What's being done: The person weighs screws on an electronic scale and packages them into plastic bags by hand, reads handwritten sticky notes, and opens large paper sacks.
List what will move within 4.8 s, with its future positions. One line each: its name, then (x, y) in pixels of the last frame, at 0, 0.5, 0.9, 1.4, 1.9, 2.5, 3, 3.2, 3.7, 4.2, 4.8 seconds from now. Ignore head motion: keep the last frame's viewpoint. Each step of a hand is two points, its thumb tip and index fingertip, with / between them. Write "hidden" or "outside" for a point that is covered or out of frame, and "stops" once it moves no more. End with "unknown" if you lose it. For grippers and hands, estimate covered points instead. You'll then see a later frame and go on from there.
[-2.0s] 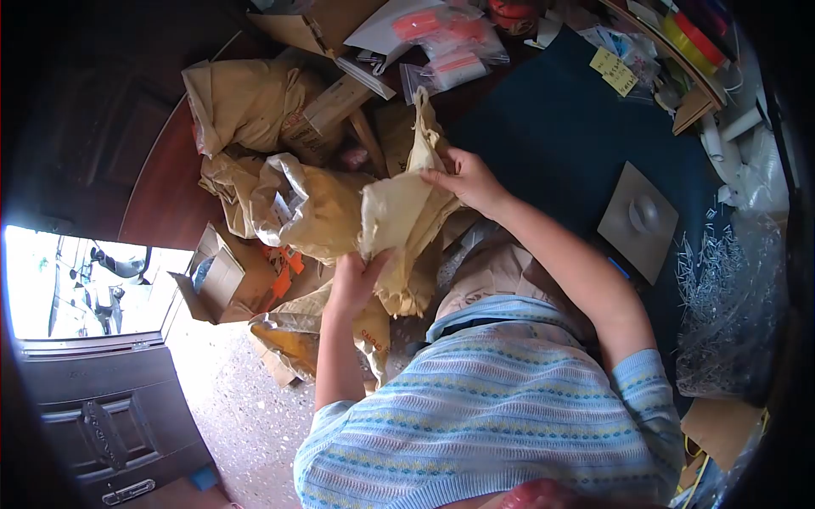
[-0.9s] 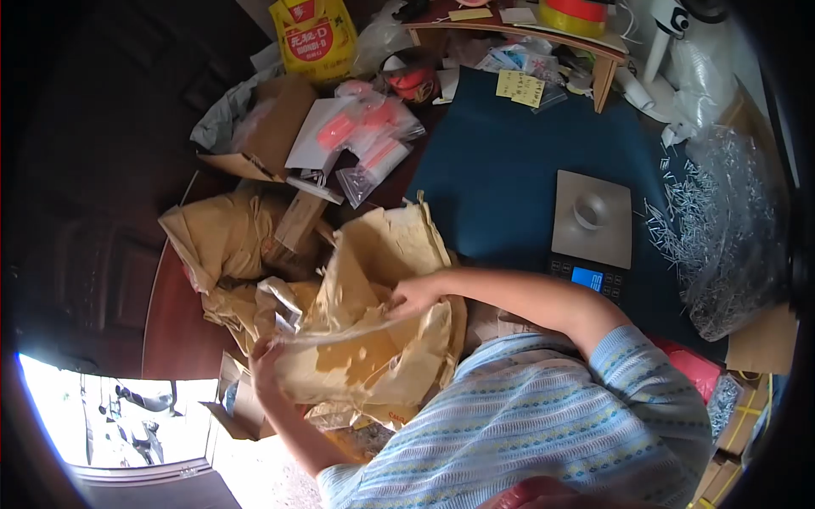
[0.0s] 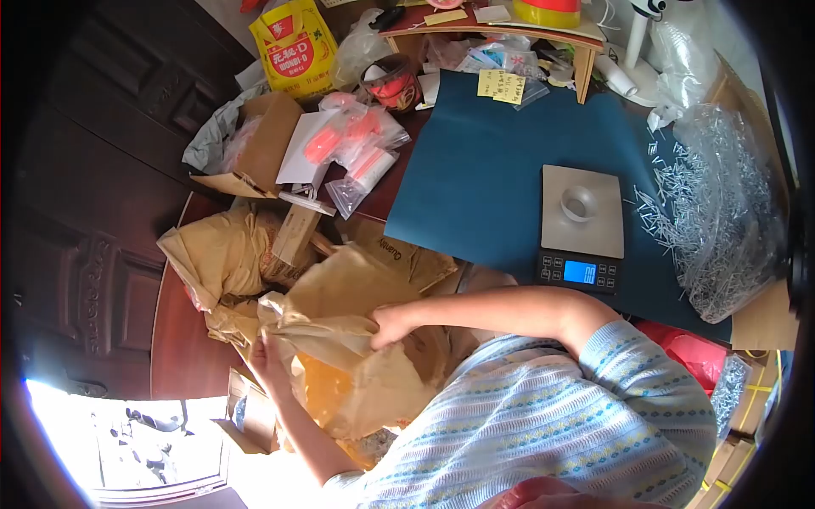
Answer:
empty brown paper sack with white lining: (359, 341) (367, 316) (415, 320) (411, 345) (402, 352) (418, 337) (421, 338) (419, 336) (419, 350) (411, 341) (377, 320)
filled brown paper sack with red lettering: (363, 448) (363, 448) (363, 448) (363, 448) (363, 448) (363, 448) (417, 430) (419, 430) (408, 432) stops
left hand: (265, 331)/(276, 346) (293, 291)/(300, 302) (346, 321)/(357, 310) (325, 357)/(336, 348) (317, 360)/(326, 352) (335, 419)/(334, 435) (424, 458)/(437, 459) (423, 458)/(436, 459) (340, 381)/(340, 379) (365, 321)/(378, 326) (329, 310)/(347, 306)
right hand: (373, 352)/(371, 337) (368, 251)/(368, 244) (388, 258)/(386, 255) (414, 286)/(419, 285) (419, 299)/(419, 275) (457, 276)/(464, 273) (454, 282)/(456, 283) (450, 280)/(452, 282) (450, 289)/(456, 279) (440, 284)/(426, 288) (411, 281)/(405, 282)

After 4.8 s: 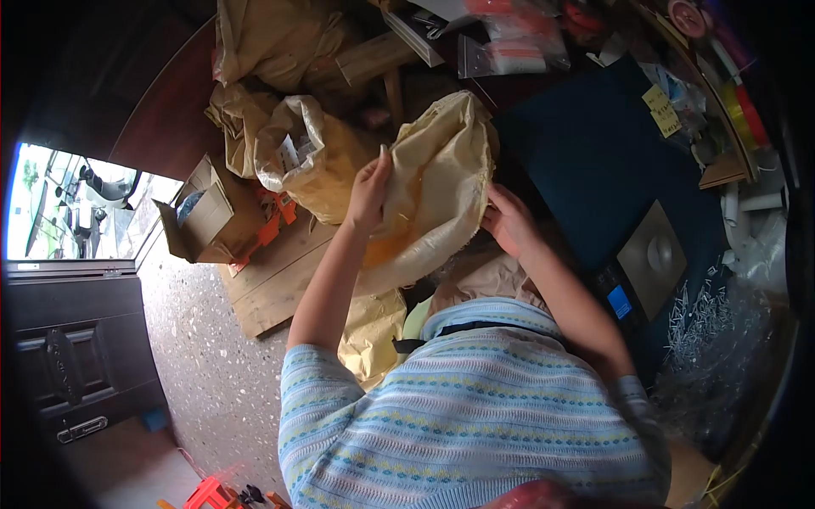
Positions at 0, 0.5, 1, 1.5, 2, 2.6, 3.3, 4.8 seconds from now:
empty brown paper sack with white lining: (427, 197) (391, 188) (422, 169) (424, 169) (448, 169) (470, 195) (466, 203) (456, 210)
filled brown paper sack with red lettering: (372, 333) (372, 333) (372, 333) (372, 333) (372, 333) (374, 325) (358, 307) (356, 296)
left hand: (383, 151)/(404, 160) (299, 160)/(318, 152) (368, 180)/(392, 167) (376, 192)/(388, 181) (388, 180)/(404, 178) (376, 394)/(380, 399) (346, 343)/(357, 337) (342, 322)/(346, 314)
right hand: (493, 187)/(480, 182) (507, 163)/(503, 157) (485, 183)/(465, 178) (489, 182)/(492, 181) (493, 174)/(481, 172) (505, 181)/(490, 178) (498, 191)/(489, 194) (406, 277)/(404, 272)

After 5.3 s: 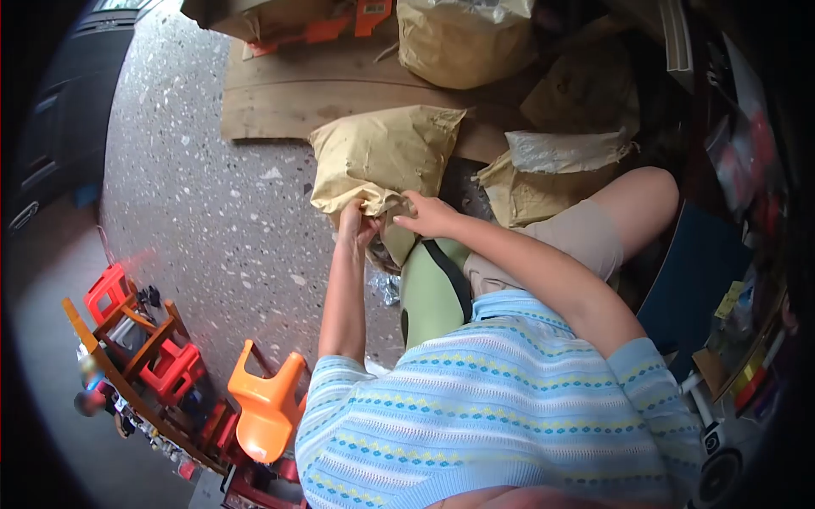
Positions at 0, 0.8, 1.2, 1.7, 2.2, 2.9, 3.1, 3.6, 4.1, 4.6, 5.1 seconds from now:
empty brown paper sack with white lining: (550, 176) (550, 176) (550, 176) (550, 176) (550, 176) (550, 176) (550, 176) (550, 176) (555, 161) (579, 150) (576, 171)
filled brown paper sack with red lettering: (382, 165) (383, 178) (382, 173) (383, 174) (382, 172) (383, 67) (381, 64) (398, 77) stops
left hand: (363, 195)/(372, 189) (367, 277)/(359, 273) (380, 258)/(380, 255) (367, 251)/(366, 249) (355, 249)/(343, 230) (304, 1)/outside (296, 9)/(296, 7) (368, 20)/outside (591, 152)/(586, 128) (642, 114)/(647, 107) (578, 237)/(586, 227)
right hand: (394, 220)/(407, 197) (404, 215)/(404, 212) (409, 218)/(406, 215) (406, 219)/(406, 213) (382, 182)/(389, 185) (579, 105)/(569, 99) (563, 127)/(553, 123) (566, 209)/(559, 205) (628, 334)/(625, 324) (610, 412)/(613, 406) (599, 423)/(610, 428)

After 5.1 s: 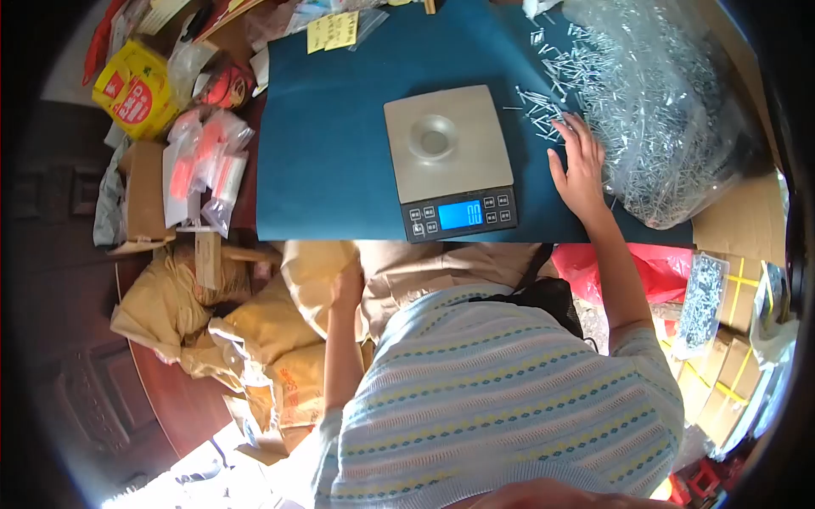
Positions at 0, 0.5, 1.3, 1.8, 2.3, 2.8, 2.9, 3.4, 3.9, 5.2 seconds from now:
empty brown paper sack with white lining: (318, 280) (364, 274) (378, 282) (377, 279) (332, 299) (333, 310) (329, 315) (335, 294) (327, 295) (315, 303)
left hand: (359, 267)/(356, 253) (384, 272)/(382, 261) (375, 287)/(352, 289) (359, 274)/(355, 278) (294, 310)/(291, 311) (261, 322)/(276, 313) (241, 343)/(258, 329) (263, 330)/(283, 316) (280, 343)/(282, 331) (233, 286)/(247, 283)
right hand: (556, 151)/(558, 125) (546, 151)/(546, 128) (507, 153)/(502, 128) (357, 285)/(342, 271) (317, 265)/(327, 270) (317, 259)/(314, 272) (325, 250)/(321, 271) (327, 236)/(317, 246) (329, 234)/(318, 245) (319, 247)/(323, 248)

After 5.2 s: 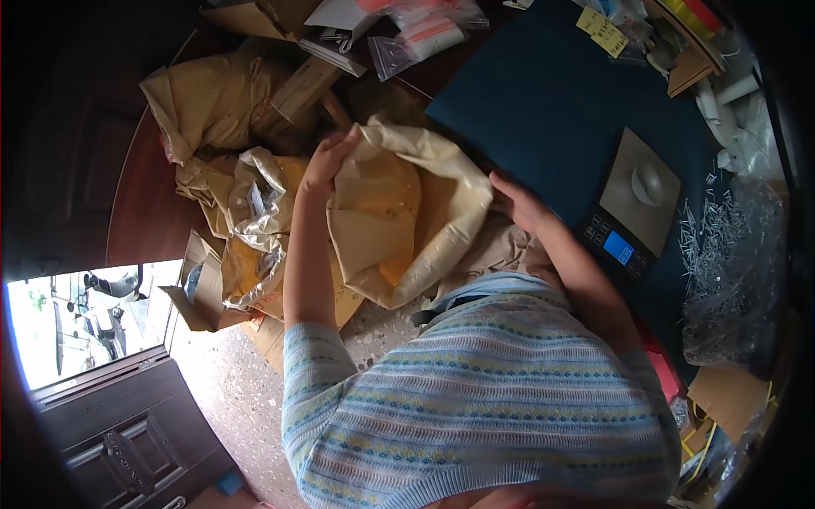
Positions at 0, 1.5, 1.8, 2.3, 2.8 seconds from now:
empty brown paper sack with white lining: (405, 213) (387, 188) (373, 205) (394, 195) (387, 186)
left hand: (356, 130)/(367, 140) (329, 166)/(315, 153) (329, 184)/(288, 171) (385, 183)/(350, 180) (340, 173)/(333, 150)
right hand: (491, 172)/(476, 174) (455, 219)/(480, 186) (462, 237)/(460, 214) (601, 265)/(591, 240) (715, 237)/(722, 226)

